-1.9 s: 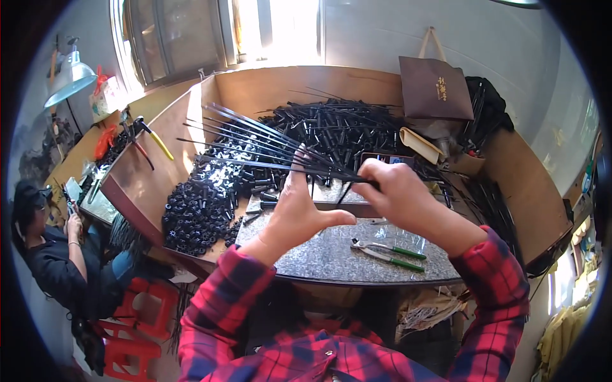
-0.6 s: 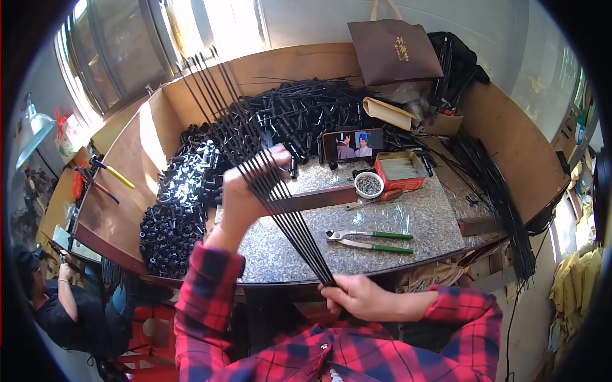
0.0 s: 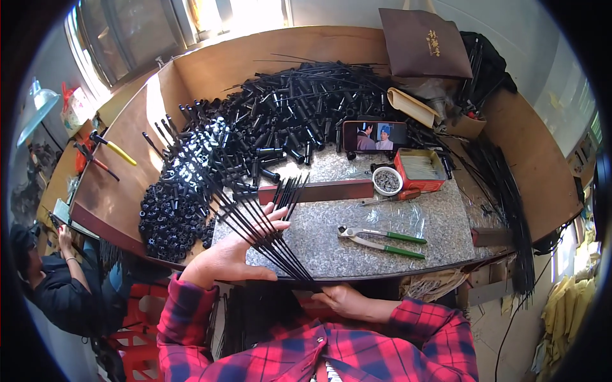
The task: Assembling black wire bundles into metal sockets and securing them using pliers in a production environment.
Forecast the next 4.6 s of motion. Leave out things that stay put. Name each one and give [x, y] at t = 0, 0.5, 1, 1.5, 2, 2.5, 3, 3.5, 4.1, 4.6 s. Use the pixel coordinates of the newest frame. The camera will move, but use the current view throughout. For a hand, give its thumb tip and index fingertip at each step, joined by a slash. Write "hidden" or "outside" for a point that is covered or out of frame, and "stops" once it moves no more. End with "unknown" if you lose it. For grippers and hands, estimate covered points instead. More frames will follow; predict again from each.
bundle of black umbrella ribs: [263, 234] [302, 230] [301, 229] [301, 226] [306, 229] [305, 231] [303, 227] stops
left hand: [275, 277]/[291, 226] [315, 290]/[320, 248] [312, 289]/[314, 248] [314, 292]/[309, 240] [298, 264]/[313, 237] [313, 274]/[314, 240] [316, 282]/[313, 242] [317, 289]/[311, 242] unknown
right hand: [314, 298]/[318, 293] [320, 293]/[315, 284] [380, 237]/[371, 228] [412, 171]/[413, 168] [424, 162]/[425, 159] [353, 177]/[338, 170] [333, 184]/[324, 178] [333, 185]/[321, 177] [331, 184]/[318, 177] [334, 182]/[332, 179]

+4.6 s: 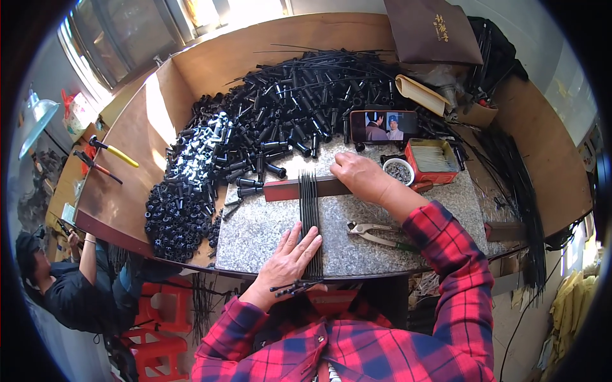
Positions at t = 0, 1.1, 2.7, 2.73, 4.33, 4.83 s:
thin silver wire: [321, 176] [307, 177] hidden hidden [316, 174] [314, 172]
left hand: [325, 289]/[318, 237] [313, 268]/[320, 237] [328, 283]/[322, 236] [328, 283]/[322, 236] unknown
right hand: [343, 175]/[341, 172] [333, 178]/[314, 170] [355, 168]/[341, 162] [352, 170]/[338, 164] [340, 173]/[329, 168] [336, 172]/[324, 167]

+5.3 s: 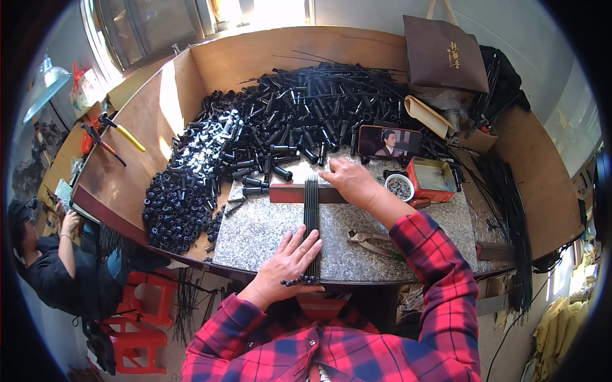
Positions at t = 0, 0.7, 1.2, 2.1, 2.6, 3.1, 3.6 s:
bundle of black umbrella ribs: hidden [314, 221] [291, 243] [282, 237] [321, 238] [333, 244] [314, 244]
thin silver wire: hidden hidden hidden [341, 263] [338, 272] [335, 282] [327, 283]
right hand: [334, 181]/[323, 173] [436, 175]/[437, 174] [438, 172]/[440, 166] [377, 270]/[347, 258] [362, 279]/[332, 260] [365, 293]/[356, 269] [368, 293]/[350, 273]

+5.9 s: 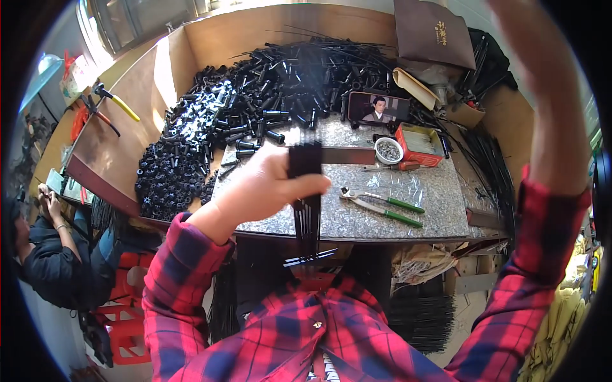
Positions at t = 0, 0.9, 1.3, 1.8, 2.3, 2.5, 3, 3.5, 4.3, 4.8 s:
bundle of black umbrella ribs: [306, 167] [348, 182] [344, 206] [318, 222] [346, 232] [337, 238] [314, 247] stops
thin silver wire: [311, 260] hidden hidden hidden hidden hidden [310, 196] stops
thin silver wire: [311, 254] hidden hidden hidden hidden hidden [310, 202] stops
left hand: [318, 181]/[310, 183] [307, 239]/[321, 235] [309, 266]/[316, 259] [304, 212]/[296, 187] [338, 232]/[342, 175] [312, 228]/[294, 166] [223, 165]/[197, 163] [199, 171]/[194, 167] [204, 175]/[209, 170] [203, 177]/[208, 172]
right hand: outside [366, 155]/[346, 169] [320, 231]/[321, 230] [306, 258]/[300, 245] [326, 257]/[310, 246] [311, 225]/[310, 223] [308, 214]/[309, 222] [305, 214]/[307, 226] [301, 217]/[303, 222] [300, 216]/[302, 224]

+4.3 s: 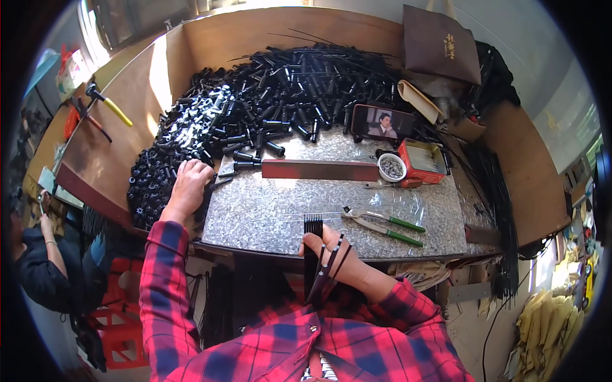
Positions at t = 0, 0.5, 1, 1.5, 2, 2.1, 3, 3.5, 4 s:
short black flanged socket: hidden hidden hidden [282, 188] [283, 204] [284, 209] [288, 210] stops
left hand: [203, 181]/[209, 176] [202, 183]/[207, 178] [223, 164]/[220, 157] [283, 185]/[283, 175] [277, 203]/[283, 186] [278, 208]/[283, 189] [281, 210]/[286, 190] stops
right hand: [307, 235]/[307, 239] [306, 234]/[306, 241] [306, 236]/[307, 242] [308, 239]/[308, 244] [309, 238]/[307, 244] [307, 238]/[306, 245] [303, 238]/[302, 247] stops

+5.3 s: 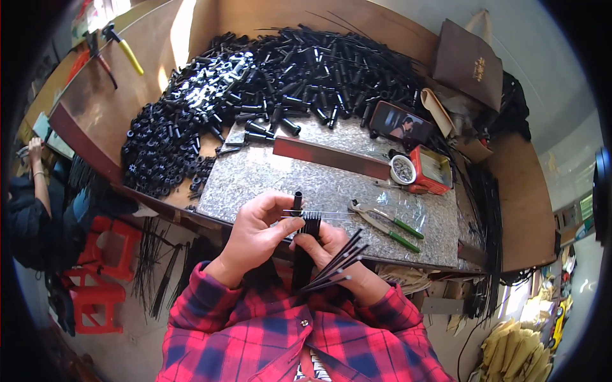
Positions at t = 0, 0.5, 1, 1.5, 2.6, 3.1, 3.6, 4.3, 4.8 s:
bundle of black umbrella ribs: [304, 260] [309, 261] [308, 258] [300, 254] [299, 252] [301, 244] [298, 242] [307, 249] [307, 249]
short black flanged socket: [297, 203] [298, 206] [302, 208] [295, 203] [295, 202] [303, 196] [301, 196] [314, 201] [313, 201]
long black tubular socket: hidden hidden hidden hidden hidden hidden [293, 105] [317, 180] [314, 181]
left hand: [298, 223]/[299, 206] [300, 223]/[303, 208] [301, 225]/[304, 209] [291, 215]/[305, 208] [283, 209]/[303, 210] [292, 203]/[314, 199] [290, 202]/[313, 200] [302, 209]/[327, 217] [303, 210]/[327, 217]
right hand: [297, 237]/[297, 238] [302, 239]/[299, 236] [300, 242]/[299, 240] [297, 238]/[298, 238] [295, 236]/[294, 234] [327, 143]/[332, 143] [315, 128]/[308, 109] [322, 190]/[319, 153] [317, 194]/[308, 160]

